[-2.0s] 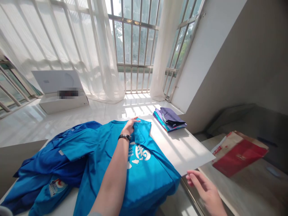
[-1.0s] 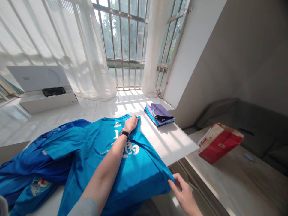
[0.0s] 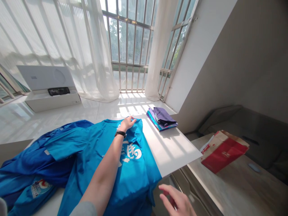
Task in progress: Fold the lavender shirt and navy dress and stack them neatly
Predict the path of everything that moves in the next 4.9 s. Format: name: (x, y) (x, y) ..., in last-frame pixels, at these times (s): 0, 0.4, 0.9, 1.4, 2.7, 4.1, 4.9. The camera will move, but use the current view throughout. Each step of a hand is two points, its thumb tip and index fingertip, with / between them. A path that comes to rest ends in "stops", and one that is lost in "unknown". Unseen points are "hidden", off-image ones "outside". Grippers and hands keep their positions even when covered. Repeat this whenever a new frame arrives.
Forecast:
turquoise marathon T-shirt: (113, 163) (117, 162) (119, 160) (121, 159) (122, 159) (129, 153) (126, 154)
left hand: (135, 121)/(133, 120) (133, 129)/(131, 125) (129, 127)/(132, 125) (128, 122)/(129, 119) (123, 135)/(120, 127) (130, 124)/(128, 120) outside
right hand: (161, 190)/(158, 185) (154, 153)/(152, 154) (140, 120)/(139, 118) (141, 118)/(140, 118) (130, 135)/(132, 126) (180, 190)/(175, 181) (173, 184)/(169, 175)

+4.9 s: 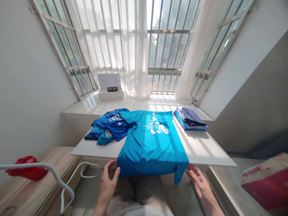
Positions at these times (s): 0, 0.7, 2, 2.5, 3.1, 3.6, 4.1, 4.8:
turquoise marathon T-shirt: (152, 137) (154, 143) (154, 140) (155, 138) (158, 138) (153, 139) stops
left hand: (119, 167)/(113, 162) (124, 172)/(127, 170) unknown
right hand: (190, 170)/(188, 166) (192, 174)/(185, 171) (119, 115)/(123, 114) (134, 108)/(134, 109) (147, 114)/(149, 114) (153, 114)/(150, 114) (157, 114)/(154, 113) (151, 115)/(151, 115)

